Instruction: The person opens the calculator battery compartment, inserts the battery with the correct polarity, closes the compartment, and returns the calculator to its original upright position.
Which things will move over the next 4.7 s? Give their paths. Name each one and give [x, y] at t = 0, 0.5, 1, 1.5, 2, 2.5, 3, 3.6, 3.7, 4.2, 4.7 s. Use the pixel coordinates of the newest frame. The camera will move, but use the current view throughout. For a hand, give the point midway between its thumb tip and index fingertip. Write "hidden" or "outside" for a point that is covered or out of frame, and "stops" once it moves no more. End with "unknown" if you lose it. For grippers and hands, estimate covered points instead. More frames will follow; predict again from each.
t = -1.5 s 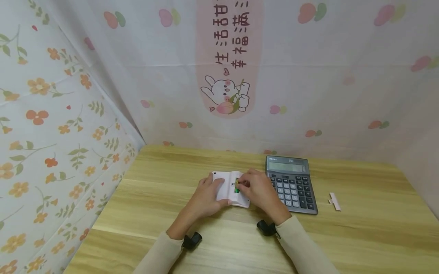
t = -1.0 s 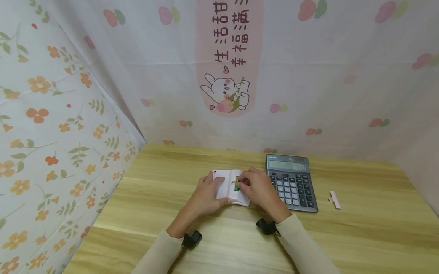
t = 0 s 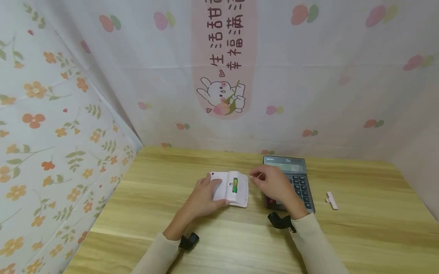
pale pink battery cover: [332, 200] [332, 200] [332, 200] [332, 200] [331, 200] [331, 200] [331, 199] [322, 193] [318, 192] [306, 188] [288, 185]
right hand: [253, 177] [287, 169] [311, 177] [329, 196] [335, 200] [335, 203] [334, 201] [324, 194] [320, 193] [307, 189] [291, 188]

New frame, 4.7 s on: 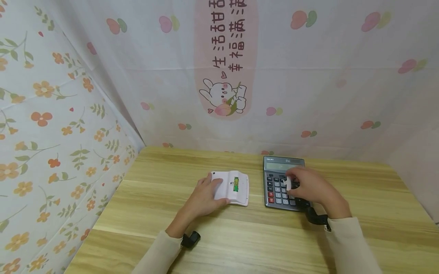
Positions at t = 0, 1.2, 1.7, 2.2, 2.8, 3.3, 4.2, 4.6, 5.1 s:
pale pink battery cover: [288, 183] [257, 182] [247, 181] [237, 182] stops
right hand: [290, 187] [259, 185] [248, 185] [238, 183] stops

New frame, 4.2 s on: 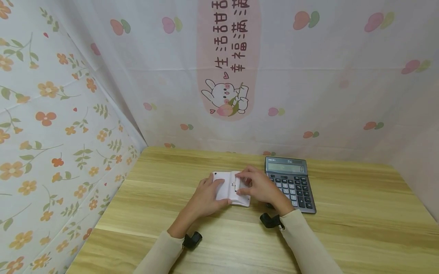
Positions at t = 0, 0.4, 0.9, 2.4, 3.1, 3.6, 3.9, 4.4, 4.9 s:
right hand: [238, 184] [239, 185] [239, 186] [241, 190] [245, 183] [248, 182] [246, 182] [244, 184] [242, 182]

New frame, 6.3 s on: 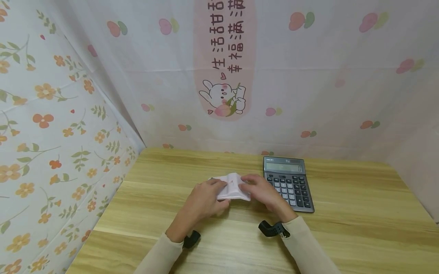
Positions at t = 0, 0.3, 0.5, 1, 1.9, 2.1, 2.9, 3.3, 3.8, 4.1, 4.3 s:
pale pink calculator: [229, 187] [231, 185] [231, 183] [232, 177] [229, 177] [229, 178] [233, 182] [233, 183] [232, 175] [233, 176] [233, 180]
left hand: [229, 193] [230, 191] [229, 188] [225, 181] [219, 177] [220, 177] [221, 179] [219, 181] [218, 178] [219, 178] [220, 182]
right hand: [242, 183] [243, 182] [244, 180] [249, 174] [247, 177] [248, 180] [253, 171] stops

